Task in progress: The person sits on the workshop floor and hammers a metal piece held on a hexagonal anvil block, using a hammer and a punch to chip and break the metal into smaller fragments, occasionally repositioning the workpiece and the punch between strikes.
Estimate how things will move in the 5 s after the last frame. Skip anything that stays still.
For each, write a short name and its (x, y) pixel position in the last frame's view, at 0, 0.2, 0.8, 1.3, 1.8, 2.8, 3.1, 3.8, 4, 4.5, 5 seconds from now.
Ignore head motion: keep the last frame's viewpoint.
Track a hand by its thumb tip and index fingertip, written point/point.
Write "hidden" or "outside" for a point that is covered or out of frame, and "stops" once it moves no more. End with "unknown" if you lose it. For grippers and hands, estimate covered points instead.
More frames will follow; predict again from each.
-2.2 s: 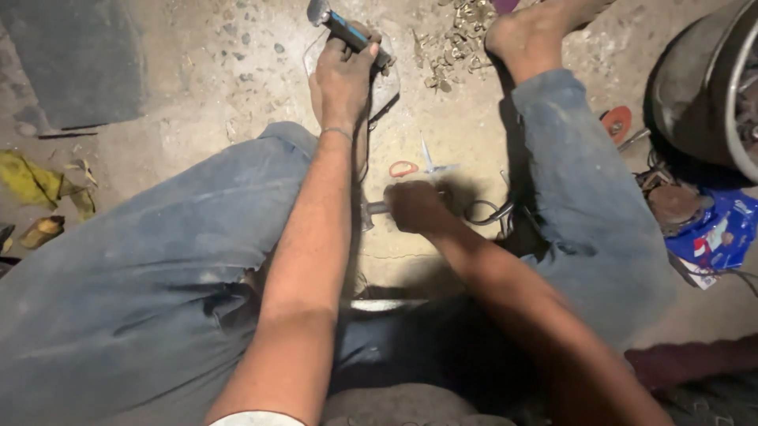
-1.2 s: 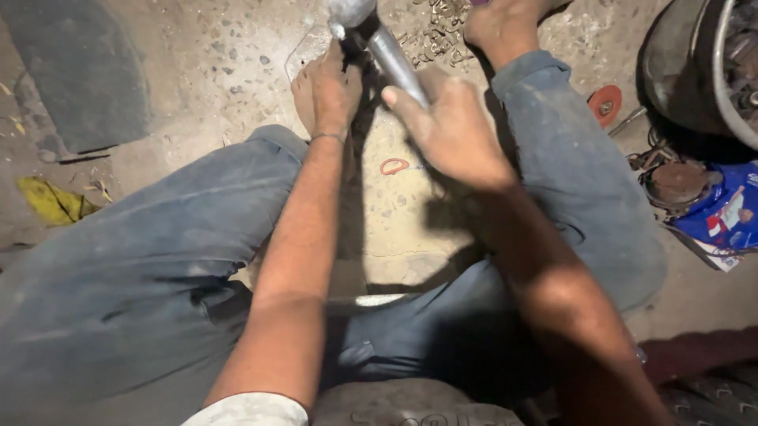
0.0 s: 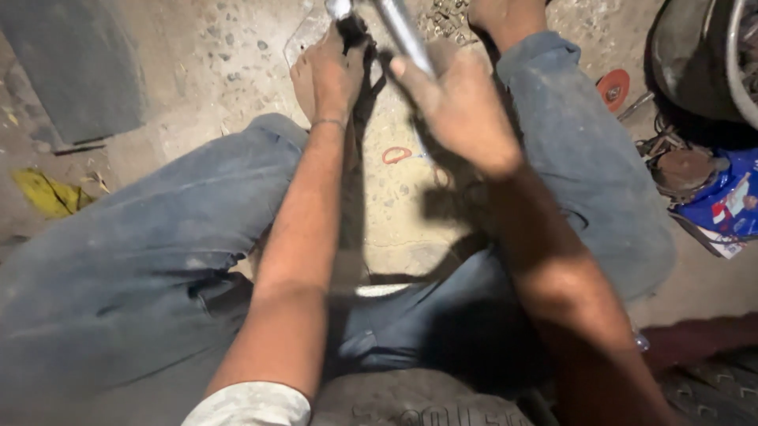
steel-handled hammer: (403, 33) (425, 17) (458, 29) (482, 37) (496, 48) (501, 49) (504, 51) (512, 46) (515, 38) (508, 45) (511, 59)
blue steel punch: (348, 24) (349, 23) (315, 21) (368, 21) (366, 27) (359, 17) (359, 31) (358, 63) (359, 74) (359, 65) (350, 50)
left hand: (360, 38)/(351, 21) (363, 39)/(350, 23) (340, 29)/(334, 28) (344, 47)/(345, 32) (348, 34)/(345, 44) (356, 32)/(344, 24) unknown
right hand: (394, 53)/(414, 71) (414, 50)/(418, 38) (442, 40)/(447, 73) (458, 49)/(463, 79) (471, 52)/(473, 82) (478, 54)/(476, 80) (482, 50)/(480, 79) (486, 51)/(487, 70) (487, 47)/(487, 70) (480, 56)/(479, 77) (484, 58)/(485, 72)

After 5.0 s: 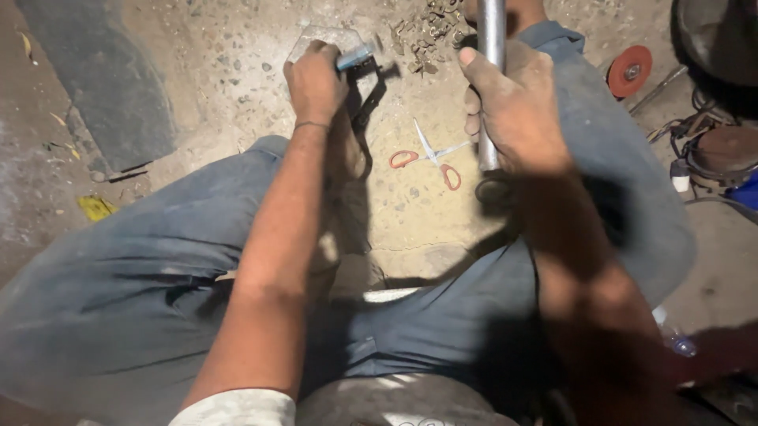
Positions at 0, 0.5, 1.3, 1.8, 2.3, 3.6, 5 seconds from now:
steel-handled hammer: (493, 50) (483, 43) (526, 2) (519, 0) outside (413, 71) (412, 76)
blue steel punch: (348, 60) (351, 51) (386, 119) stops
copper and brass metal piece: hidden hidden hidden (361, 48) (362, 51) (379, 59) (351, 34)
left hand: (339, 66)/(339, 59) (343, 68)/(343, 58) (363, 76)/(361, 70) (337, 44)/(337, 50) (345, 49)/(344, 44) (364, 56)/(362, 54) (361, 40)/(354, 29)
right hand: (463, 52)/(468, 66) (455, 59)/(466, 81) (492, 35)/(493, 46) (485, 32)/(486, 43) (485, 35)/(481, 40) (405, 103)/(418, 101) (406, 104)/(421, 103)

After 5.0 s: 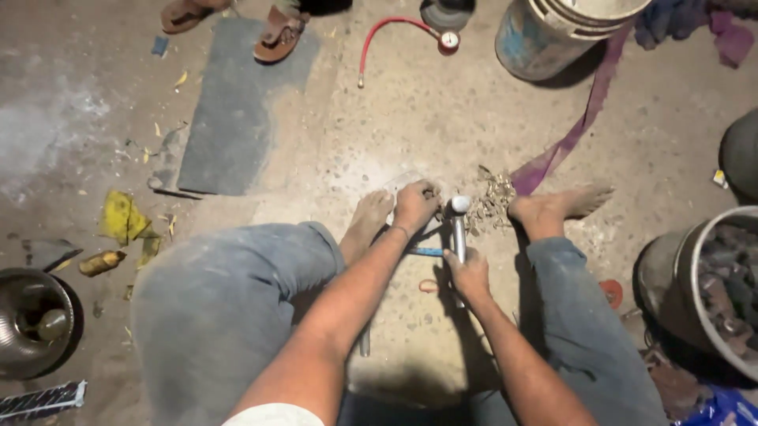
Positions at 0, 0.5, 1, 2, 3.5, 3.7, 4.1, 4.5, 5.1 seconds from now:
steel-handled hammer: (458, 237) (514, 223) (498, 243) (453, 245) (458, 248) (465, 242) (471, 250) (471, 243) (447, 246)
copper and brass metal piece: (431, 193) (447, 199) (448, 216) (437, 209) (437, 213) (439, 217) (435, 214) (432, 213) (436, 208)
left hand: (437, 199)/(435, 191) (448, 204)/(448, 197) (447, 210)/(445, 205) (438, 214)/(435, 207) (434, 206)/(431, 203) (435, 208)/(430, 204) (431, 208)/(428, 202) (423, 204)/(423, 197) (435, 211)/(442, 204)
right hand: (448, 253)/(456, 257) (489, 238)/(492, 250) (476, 247)/(478, 258) (442, 251)/(445, 255) (447, 254)/(453, 259) (451, 247)/(457, 253) (456, 255)/(461, 264) (458, 248)/(460, 258) (435, 254)/(437, 266)

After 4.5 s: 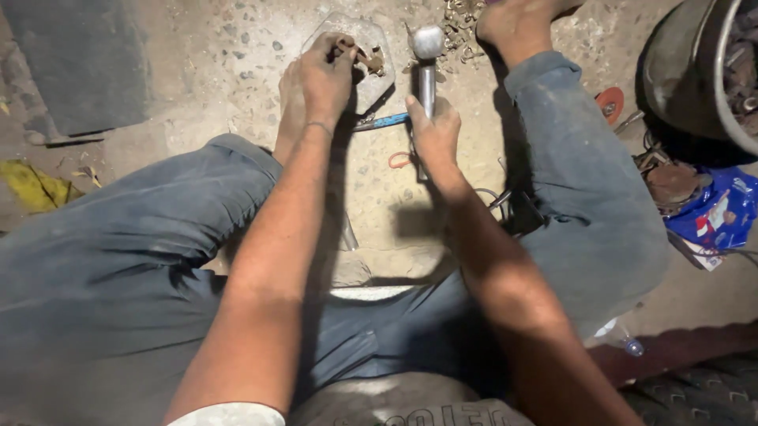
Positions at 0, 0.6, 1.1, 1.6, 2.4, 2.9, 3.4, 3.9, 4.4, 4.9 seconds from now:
steel-handled hammer: (426, 85) (398, 100) (412, 88) (415, 92) (413, 91) (418, 96) (410, 109) (402, 108) (404, 98) (413, 96)
left hand: (352, 51)/(349, 40) (369, 55)/(373, 41) (368, 57)/(371, 45) (371, 57)/(372, 49) (370, 56)/(375, 46) (369, 57)/(375, 48) (368, 56)/(373, 45) (367, 56)/(368, 46) (371, 55)/(372, 46) (376, 58)/(379, 47)
right hand: (411, 97)/(418, 109) (385, 114)/(393, 128) (394, 104)/(402, 116) (398, 107)/(404, 117) (397, 109)/(401, 118) (400, 109)/(404, 115) (394, 112)/(401, 117) (394, 116)/(399, 126) (399, 107)/(405, 116) (403, 105)/(412, 113)

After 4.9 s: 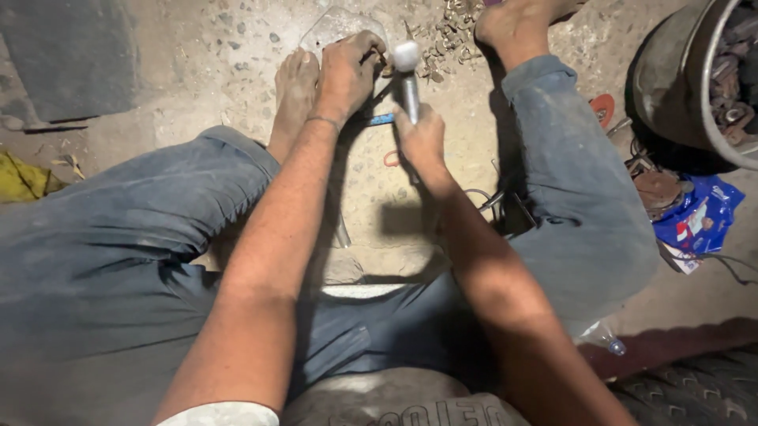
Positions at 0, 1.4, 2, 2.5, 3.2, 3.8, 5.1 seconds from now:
steel-handled hammer: (410, 95) (411, 90) (421, 107) (403, 133) (403, 133) (403, 133) (400, 127)
copper and brass metal piece: (379, 59) (372, 64) (362, 64) (366, 64) (369, 69) (385, 30) (372, 64)
left hand: (374, 55)/(377, 43) (368, 63)/(380, 53) (343, 59)/(340, 56) (350, 71)/(342, 68) (348, 68)/(342, 68) (374, 40)/(371, 40) (355, 74)/(349, 67)
right hand: (400, 103)/(408, 111) (400, 100)/(408, 113) (407, 119)/(413, 131) (434, 136)/(451, 137) (453, 124)/(466, 119) (430, 113)/(437, 113) (399, 140)/(408, 135)

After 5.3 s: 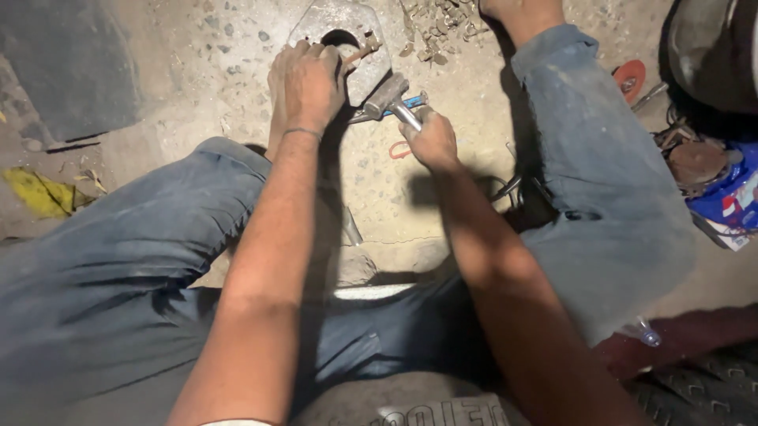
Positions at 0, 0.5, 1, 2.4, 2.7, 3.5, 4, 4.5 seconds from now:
steel-handled hammer: (404, 114) (426, 113) (412, 67) (464, 24) (409, 72) (423, 69) (413, 68) (409, 69)
left hand: (341, 65)/(336, 63) (344, 64)/(346, 57) (343, 65)/(347, 62) (350, 63)/(350, 62) (350, 65)/(347, 64) (354, 57)/(349, 54) (357, 58)/(351, 57) (360, 61)/(352, 58)
right hand: (402, 127)/(413, 123) (412, 116)/(421, 129) (398, 71)/(402, 81) (443, 33)/(450, 38) (405, 67)/(419, 61) (407, 70)/(409, 83) (398, 73)/(407, 77) (400, 72)/(415, 76)

